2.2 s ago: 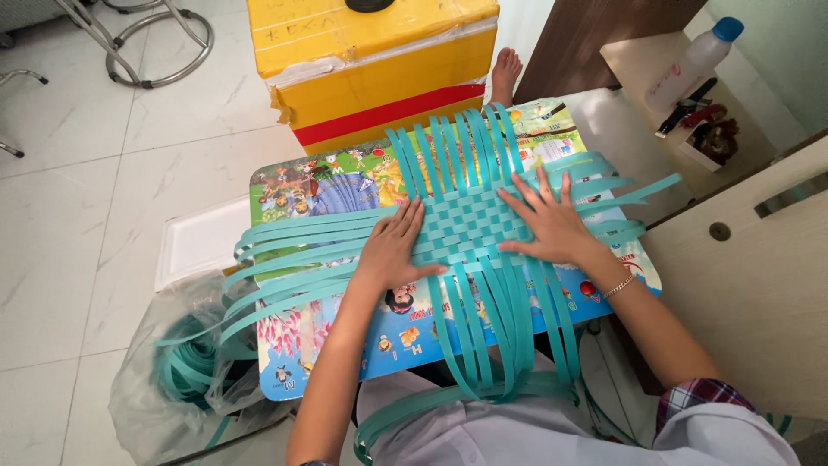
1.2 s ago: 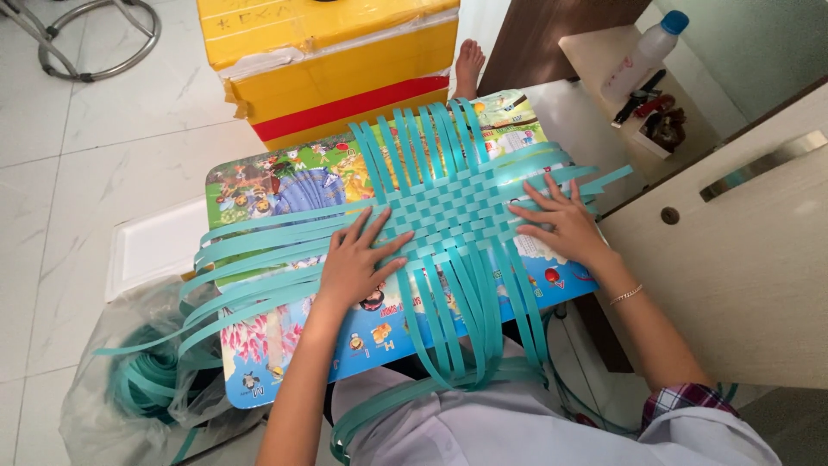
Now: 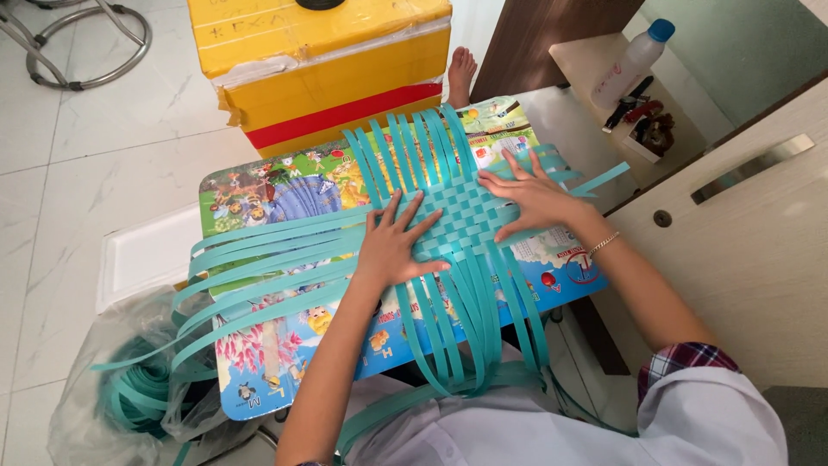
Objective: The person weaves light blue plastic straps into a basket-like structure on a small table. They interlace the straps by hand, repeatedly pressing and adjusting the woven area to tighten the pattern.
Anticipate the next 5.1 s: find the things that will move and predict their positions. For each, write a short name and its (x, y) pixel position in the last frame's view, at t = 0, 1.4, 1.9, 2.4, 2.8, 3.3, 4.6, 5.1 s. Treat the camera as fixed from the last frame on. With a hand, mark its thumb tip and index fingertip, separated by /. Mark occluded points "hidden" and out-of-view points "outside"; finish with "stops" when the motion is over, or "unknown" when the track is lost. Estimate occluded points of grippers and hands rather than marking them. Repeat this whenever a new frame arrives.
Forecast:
single light blue plastic strap: hidden hidden (536, 351) (545, 392) (503, 400) (463, 399) (442, 391) (409, 382)
left hand: (449, 272)/(440, 214) (468, 315)/(481, 308) unknown
right hand: (486, 245)/(478, 180) (556, 353)/(555, 347) (548, 370)/(552, 379) (567, 422)/(564, 414) (478, 380)/(477, 405) (414, 340)/(399, 325) (398, 329)/(394, 303) (394, 336)/(382, 345)

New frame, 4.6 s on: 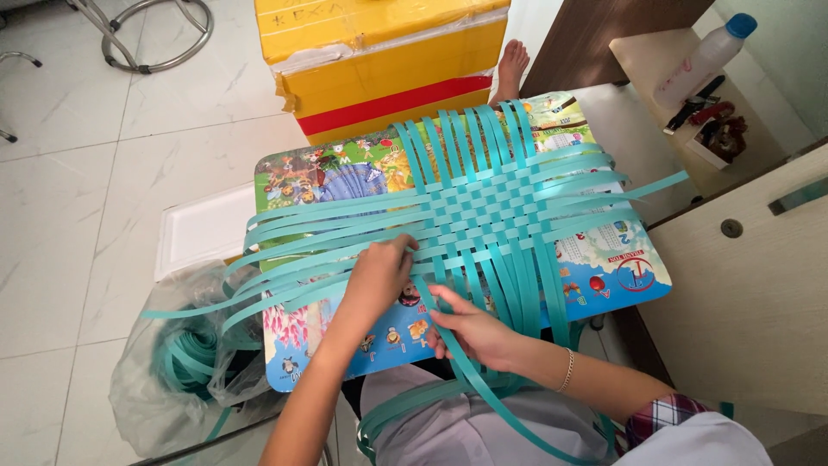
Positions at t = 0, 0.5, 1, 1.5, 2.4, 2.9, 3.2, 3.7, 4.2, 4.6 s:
single light blue plastic strap: (474, 378) (442, 366) (458, 345) (459, 341) (454, 341) (456, 342) (461, 342) stops
left hand: (406, 258)/(414, 252) (408, 245)/(418, 231) (419, 230)/(422, 220) (403, 260)/(399, 253) (415, 258)/(411, 248) (406, 244)/(402, 235) (404, 217)/(407, 211) (414, 251)/(410, 238) (410, 220)/(414, 217) (422, 216)/(419, 210)
right hand: (433, 312)/(430, 287) (430, 318)/(416, 327) (425, 242)/(423, 238) (428, 233)/(433, 232) (430, 236)/(432, 235) (423, 250)/(419, 234) (422, 270)/(417, 234) (421, 266)/(411, 239) (427, 232)/(420, 215) (429, 231)/(430, 227)

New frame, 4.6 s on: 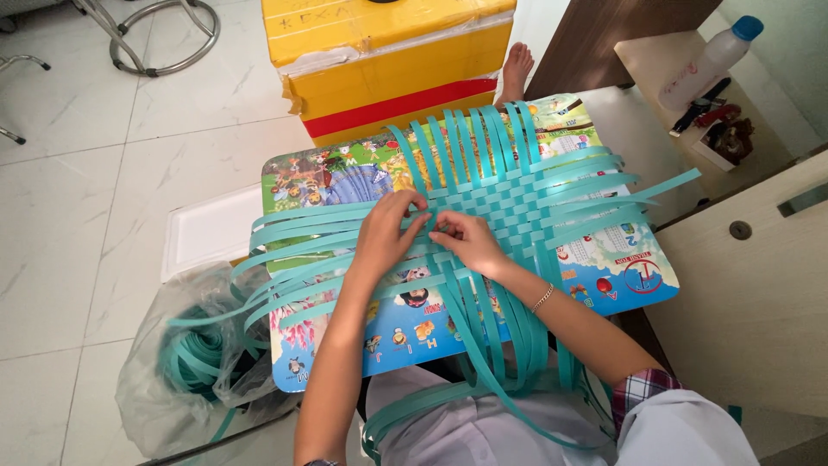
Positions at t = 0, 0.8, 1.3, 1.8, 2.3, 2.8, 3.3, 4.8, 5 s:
single light blue plastic strap: (471, 343) (451, 343) (451, 343) (451, 342) (449, 338) (441, 336) stops
left hand: (426, 218)/(423, 212) (411, 228)/(408, 218) (412, 236)/(412, 219) (407, 242)/(402, 236) (405, 244)/(399, 236) (405, 245)/(400, 227) (352, 255)/(349, 247) (356, 226)/(360, 210) (359, 229)/(360, 225)

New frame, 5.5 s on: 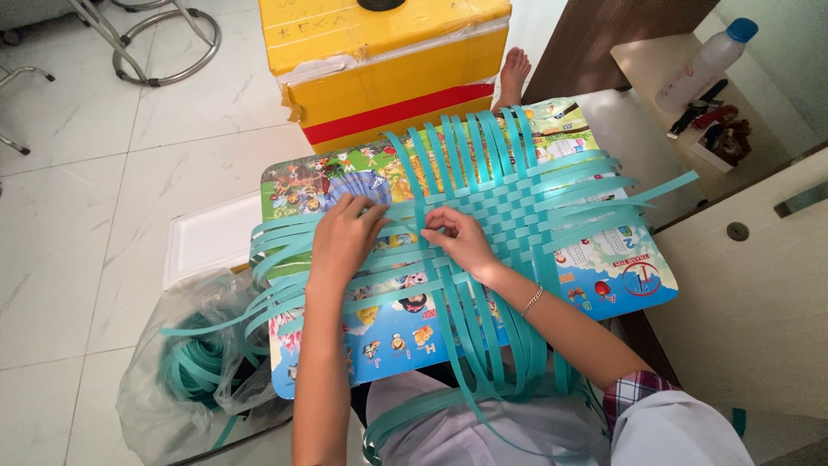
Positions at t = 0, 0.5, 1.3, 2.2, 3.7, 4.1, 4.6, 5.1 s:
single light blue plastic strap: (450, 342) (468, 338) (459, 340) (439, 338) (429, 335) (429, 332) (431, 331) (438, 333)
left hand: (384, 218)/(384, 211) (426, 211)/(422, 204) (411, 227)/(406, 222) (413, 216)/(407, 214) (412, 199)/(408, 191) (418, 192)/(418, 183) (414, 219)/(407, 212) (405, 202)/(406, 198)
right hand: (426, 231)/(425, 223) (421, 239)/(419, 234) (421, 241)/(429, 238) (428, 219)/(429, 216) (424, 221)/(423, 216) (427, 222)/(422, 217) (424, 229)/(427, 224) (435, 217)/(434, 210)

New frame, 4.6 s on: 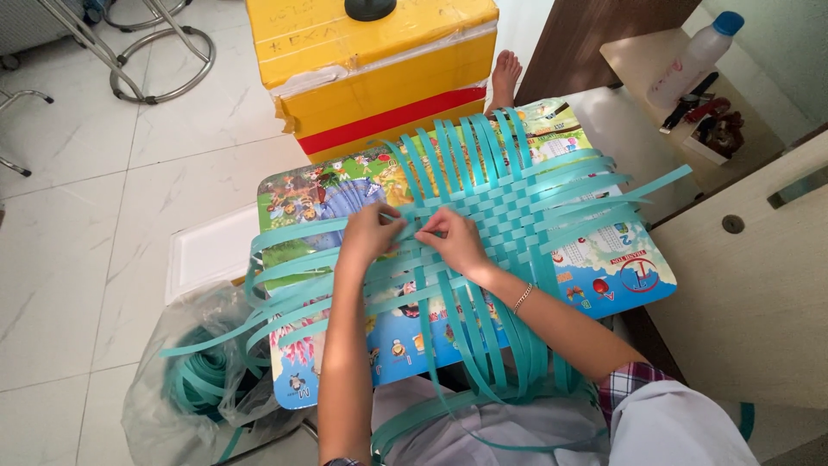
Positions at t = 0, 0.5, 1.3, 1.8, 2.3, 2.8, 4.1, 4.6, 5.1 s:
woven light blue strap mat: (480, 224) (479, 223) (482, 222) (482, 225) (478, 225) (475, 226) (465, 235) stops
left hand: (408, 226)/(401, 219) (399, 210)/(399, 206) (390, 210)/(385, 207) (399, 169)/(394, 162) (398, 197)/(395, 199) (402, 200)/(397, 199) (408, 215)/(393, 206) (404, 233)/(392, 225) (395, 204)/(379, 191)
right hand: (418, 235)/(421, 231) (428, 223)/(427, 217) (416, 200)/(417, 191) (404, 211)/(415, 192) (406, 212)/(405, 199) (409, 206)/(406, 194) (501, 192)/(508, 187) (497, 194)/(508, 187) (492, 179)/(500, 171)

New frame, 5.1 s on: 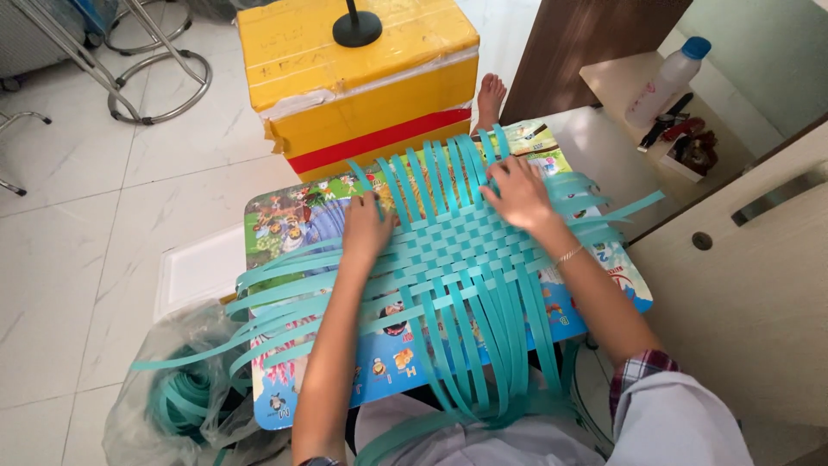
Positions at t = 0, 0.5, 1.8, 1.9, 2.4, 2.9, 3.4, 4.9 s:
woven light blue strap mat: (458, 246) (460, 247) (429, 233) (425, 232) (424, 231) (426, 234) (419, 236) (412, 237)
single light blue plastic strap: (417, 331) (419, 333) (379, 325) (378, 324) (378, 324) stops
left hand: (391, 214)/(376, 202) (417, 326)/(414, 260) (387, 290)/(378, 224) (388, 287)/(381, 226) (387, 274)/(382, 230) (388, 272)/(383, 222) (397, 253)/(373, 215) (365, 279)/(358, 216)
right hand: (482, 190)/(489, 183) (506, 295)/(488, 233) (481, 273)/(456, 215) (480, 271)/(455, 216) (479, 258)/(458, 220) (461, 231)/(455, 199) (433, 228)/(442, 190) (411, 225)/(405, 202)

